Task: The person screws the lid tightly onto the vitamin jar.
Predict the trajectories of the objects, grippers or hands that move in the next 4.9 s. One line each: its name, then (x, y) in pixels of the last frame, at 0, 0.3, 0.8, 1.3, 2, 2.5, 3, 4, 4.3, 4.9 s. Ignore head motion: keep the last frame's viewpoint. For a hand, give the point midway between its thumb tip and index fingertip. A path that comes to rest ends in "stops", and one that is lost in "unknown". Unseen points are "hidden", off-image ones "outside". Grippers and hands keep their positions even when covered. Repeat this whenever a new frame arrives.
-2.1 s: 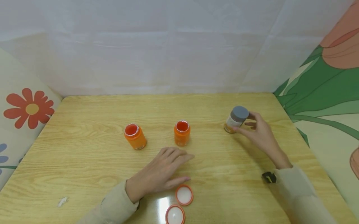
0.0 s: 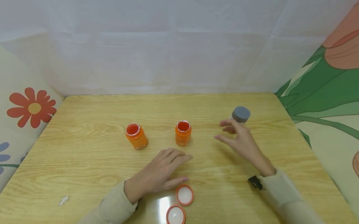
left hand: (192, 169) (191, 169) (190, 170) (189, 171) (187, 171) (186, 172) (184, 171) (188, 179) (187, 182) (186, 187)
right hand: (220, 130) (216, 131) (209, 132) (203, 132) (197, 133) (191, 134) (185, 133) (182, 132) stops

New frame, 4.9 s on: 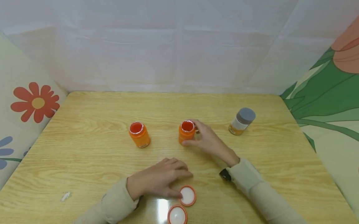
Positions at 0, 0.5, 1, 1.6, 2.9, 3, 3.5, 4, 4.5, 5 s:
orange vitamin jar: (187, 134) (187, 134) (187, 134) (187, 133) (187, 134) (187, 134) (190, 138) (194, 142) (196, 143) (198, 146)
orange lid with white liner: (187, 196) (187, 196) (187, 196) (187, 188) (187, 182) (187, 181) (186, 178) (186, 175) (186, 169) (184, 163)
left hand: (188, 188) (188, 195) (187, 198) (187, 190) (189, 185) (190, 185) (190, 181) (190, 177) (190, 171) (187, 165)
right hand: (185, 133) (185, 133) (186, 133) (185, 133) (185, 134) (185, 134) (188, 139) (191, 143) (194, 145) (196, 148)

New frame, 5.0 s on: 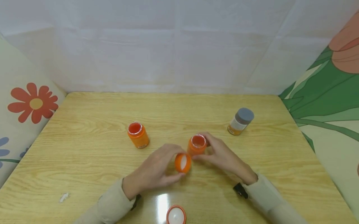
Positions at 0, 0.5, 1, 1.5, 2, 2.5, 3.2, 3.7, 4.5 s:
orange vitamin jar: (197, 146) (197, 147) (197, 151) (195, 155) (194, 157) (194, 158) (195, 160) stops
orange lid with white liner: (183, 163) (181, 158) (180, 154) (180, 153) (179, 152) (181, 153) (183, 157) (184, 158) (186, 158)
left hand: (186, 165) (184, 160) (184, 156) (185, 155) (185, 154) (185, 155) (188, 159) (191, 160) (192, 161)
right hand: (194, 148) (194, 150) (194, 155) (192, 160) (190, 162) (190, 163) (188, 164) (188, 163) (185, 165)

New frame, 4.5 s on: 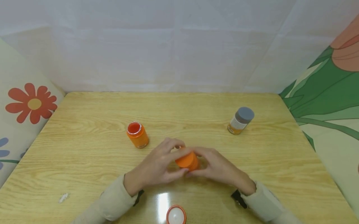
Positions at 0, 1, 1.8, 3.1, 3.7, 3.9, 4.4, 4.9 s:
left hand: (191, 162) (193, 163) (189, 170) (190, 164) (192, 164) (191, 164) (192, 165) (193, 167)

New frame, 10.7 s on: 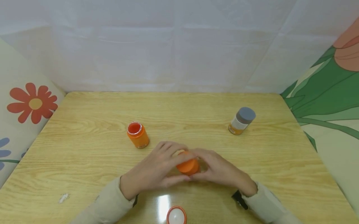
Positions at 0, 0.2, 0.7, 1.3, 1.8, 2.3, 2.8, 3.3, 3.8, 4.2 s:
orange vitamin jar: (193, 167) (193, 167) (193, 167) (194, 163) (198, 156) (201, 148) (204, 139) (208, 132) (210, 127) (210, 125)
orange lid with white liner: (187, 162) (186, 164) (187, 162) (195, 155) (200, 149) (203, 140) (207, 132) (211, 123) (212, 118) (213, 117)
left hand: (194, 170) (194, 168) (194, 169) (192, 167) (191, 169) (190, 172) (187, 175) (186, 177) (185, 179) (183, 180)
right hand: (185, 169) (184, 170) (184, 170) (190, 164) (195, 158) (199, 149) (202, 139) (207, 130) (210, 125) (211, 123)

